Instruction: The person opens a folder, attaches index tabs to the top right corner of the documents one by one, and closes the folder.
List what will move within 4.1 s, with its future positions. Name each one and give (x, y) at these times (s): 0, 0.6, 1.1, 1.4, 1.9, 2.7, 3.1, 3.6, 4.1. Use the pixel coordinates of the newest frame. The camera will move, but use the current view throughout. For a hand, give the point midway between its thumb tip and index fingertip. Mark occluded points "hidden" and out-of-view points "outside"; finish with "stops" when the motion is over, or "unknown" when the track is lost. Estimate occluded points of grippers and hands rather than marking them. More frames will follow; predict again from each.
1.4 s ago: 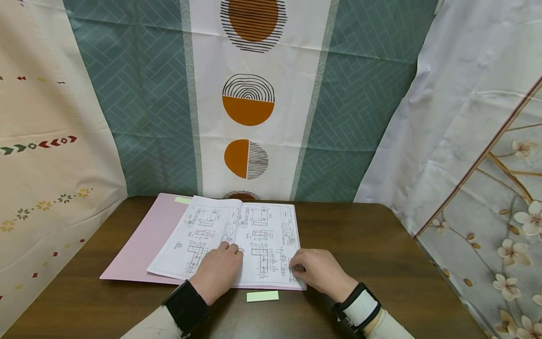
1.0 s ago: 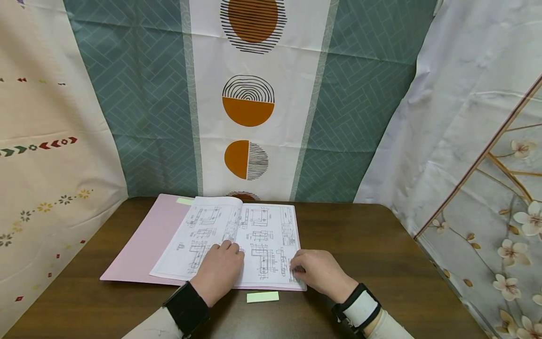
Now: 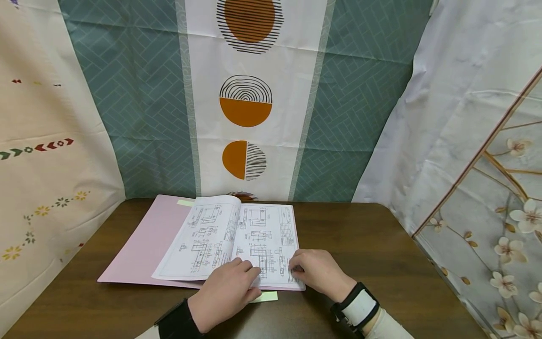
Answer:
green index tab pad: (264, 297) (264, 297) (263, 297) (264, 298) (264, 299) (265, 300) (267, 287) (271, 261) (267, 251)
left hand: (255, 287) (253, 303) (251, 303) (250, 303) (250, 300) (250, 305) (257, 291) (262, 264) (258, 255)

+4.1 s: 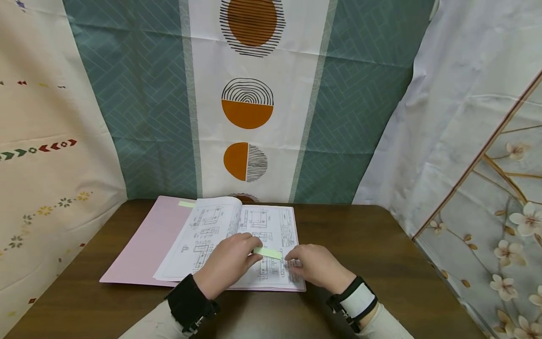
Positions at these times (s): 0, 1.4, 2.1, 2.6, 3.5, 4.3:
right hand: (286, 268) (272, 250) (271, 248) (271, 249) (272, 246) (274, 241)

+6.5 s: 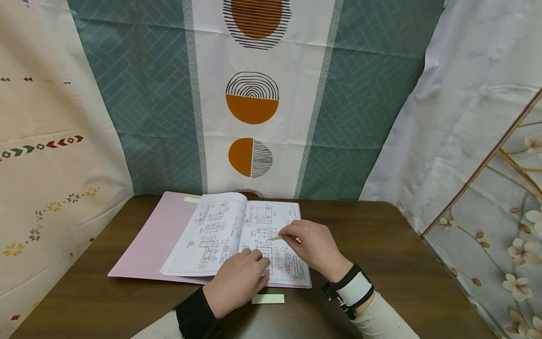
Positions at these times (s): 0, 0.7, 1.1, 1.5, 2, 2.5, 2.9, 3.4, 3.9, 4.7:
single green index tab: (276, 237) (286, 235) (294, 226) (297, 212) stops
left hand: (264, 275) (260, 267) (260, 266) (260, 267) (260, 266) (260, 267) (260, 267) (260, 268) (260, 267) (287, 230)
right hand: (279, 238) (289, 236) (298, 228) (300, 211) (300, 206) (298, 209) stops

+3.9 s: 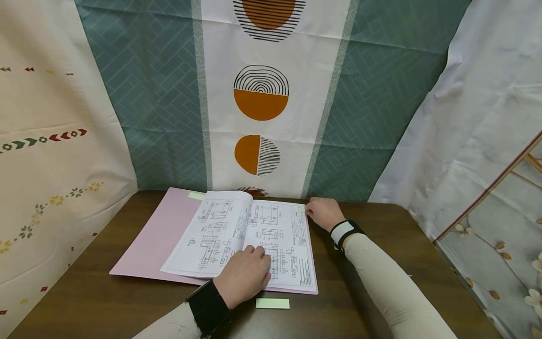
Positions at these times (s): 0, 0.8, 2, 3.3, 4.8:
left hand: (265, 270) (293, 232) (297, 217) (281, 235) (272, 287)
right hand: (305, 213) (306, 213) (305, 213) (305, 225) (302, 277)

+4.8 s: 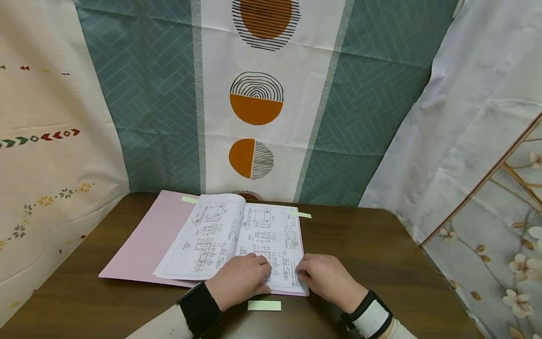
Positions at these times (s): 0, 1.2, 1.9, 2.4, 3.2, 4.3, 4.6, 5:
white technical drawing page: (271, 246) (273, 246) (271, 241) (261, 233) (250, 214) (225, 214) (213, 231) (207, 235)
left hand: (266, 287) (267, 277) (259, 269) (244, 263) (242, 240) (230, 248) (248, 260) (241, 265)
right hand: (295, 277) (301, 266) (288, 277) stops

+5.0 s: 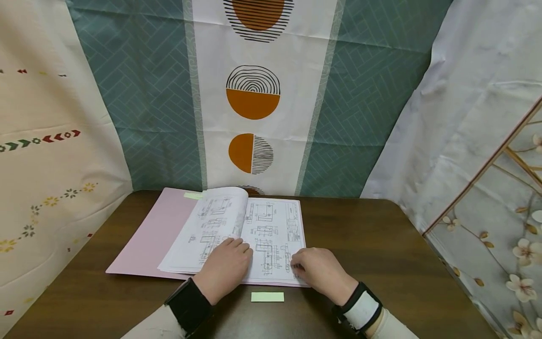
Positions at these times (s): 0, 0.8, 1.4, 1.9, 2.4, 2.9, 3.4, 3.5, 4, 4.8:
left hand: (243, 258) (236, 256) (235, 256) (237, 254) (254, 264) (262, 291) (259, 301) stops

